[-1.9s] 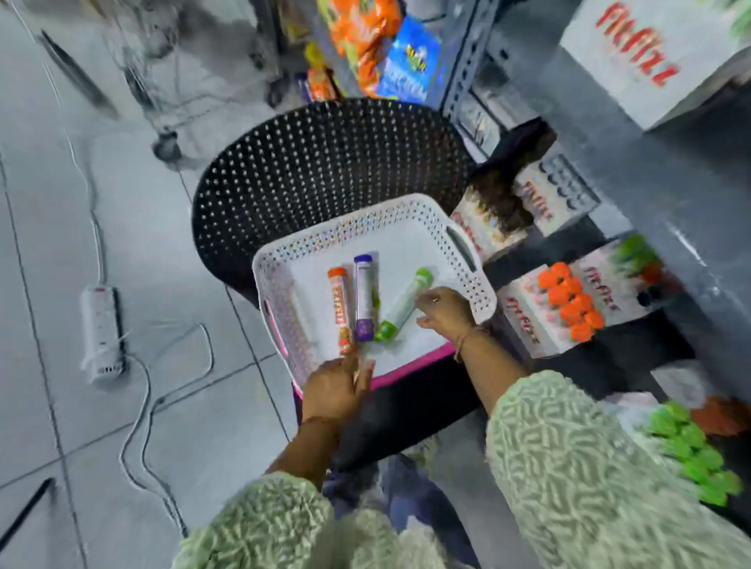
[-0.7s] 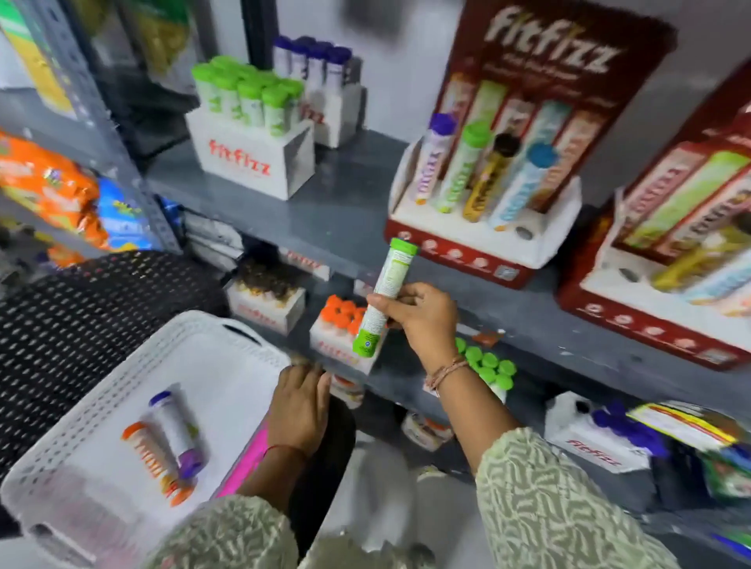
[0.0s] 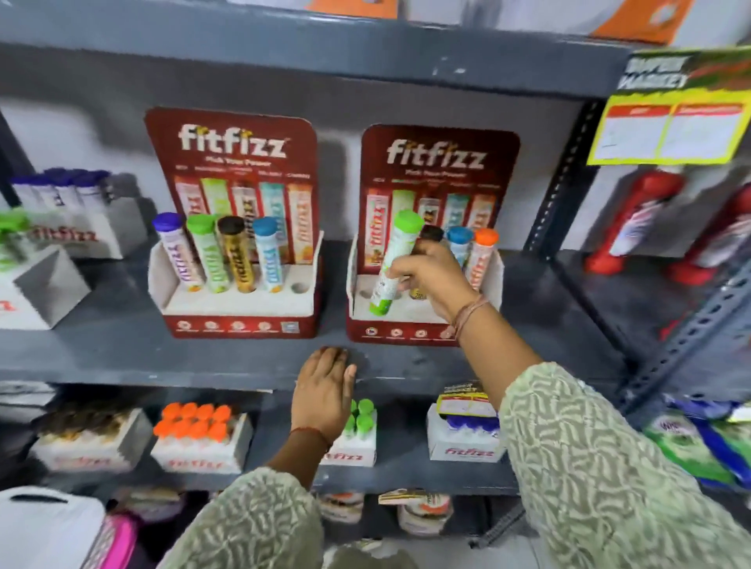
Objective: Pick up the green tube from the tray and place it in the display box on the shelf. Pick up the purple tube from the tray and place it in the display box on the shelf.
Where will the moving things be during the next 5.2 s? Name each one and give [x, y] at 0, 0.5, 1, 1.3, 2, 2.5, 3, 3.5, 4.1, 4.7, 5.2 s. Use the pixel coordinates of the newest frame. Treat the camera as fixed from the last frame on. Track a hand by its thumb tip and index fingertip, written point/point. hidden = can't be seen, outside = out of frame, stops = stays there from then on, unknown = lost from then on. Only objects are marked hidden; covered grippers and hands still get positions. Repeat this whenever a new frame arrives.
green-capped white tube: [395, 263] [405, 237] [401, 251] [404, 254] [402, 252] [403, 259] stops
purple-capped white tube: outside outside outside outside outside outside outside outside outside [58, 420] [280, 293]
left hand: [349, 354]/[340, 366] [351, 354]/[342, 364] [354, 358]/[342, 361] [353, 364]/[341, 360] [357, 365]/[342, 359] [357, 365]/[343, 360] [277, 383]/[270, 362] outside outside [38, 517]/[51, 515] [265, 359]/[267, 355]
right hand: [389, 273]/[390, 262] [397, 213]/[401, 195] [411, 230]/[392, 213] [407, 236]/[386, 215] [404, 234]/[384, 212] [407, 246]/[389, 226] [300, 273]/[296, 244] outside outside [60, 431]/[46, 430] [278, 303]/[271, 290]

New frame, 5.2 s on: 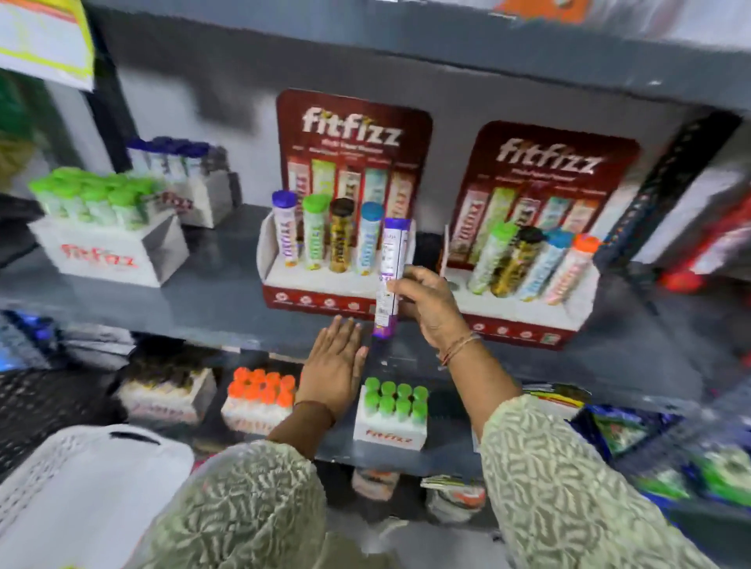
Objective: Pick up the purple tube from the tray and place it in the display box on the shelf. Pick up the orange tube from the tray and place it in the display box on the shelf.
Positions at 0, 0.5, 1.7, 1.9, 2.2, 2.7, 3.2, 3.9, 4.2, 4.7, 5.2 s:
purple-capped white tube: [391, 278] [460, 277] [479, 256] [479, 252] [472, 258] [467, 254] stops
orange-capped white tube: outside outside outside outside outside outside outside outside [115, 426] [375, 214] [401, 223]
left hand: [366, 338]/[355, 334] [415, 352]/[399, 329] [414, 356]/[399, 324] [415, 356]/[399, 325] [419, 356]/[398, 327] [333, 371]/[319, 351] outside outside outside [334, 337]/[324, 328] [344, 339]/[337, 318]
right hand: [384, 288]/[384, 275] [447, 289]/[458, 268] [481, 236]/[471, 205] [478, 233]/[472, 199] [472, 238]/[459, 209] [373, 252]/[373, 222] [85, 505]/[85, 492] outside [102, 439]/[113, 421] [362, 224]/[369, 206] [400, 209]/[399, 195]

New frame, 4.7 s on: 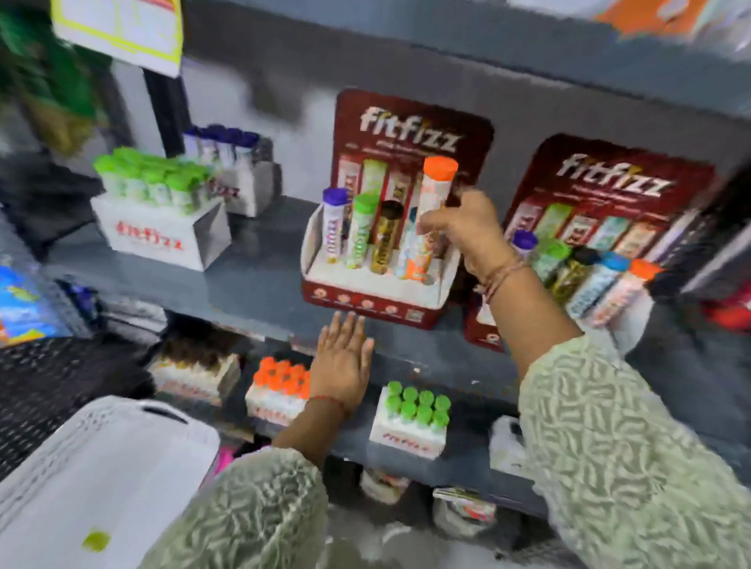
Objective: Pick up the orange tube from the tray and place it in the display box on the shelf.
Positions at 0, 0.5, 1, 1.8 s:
orange-capped white tube: [429, 219] [451, 231] [441, 239] [442, 249]
right hand: [415, 229]/[425, 212] [452, 217]/[453, 202] [425, 216]/[444, 197] [436, 241]/[451, 217]

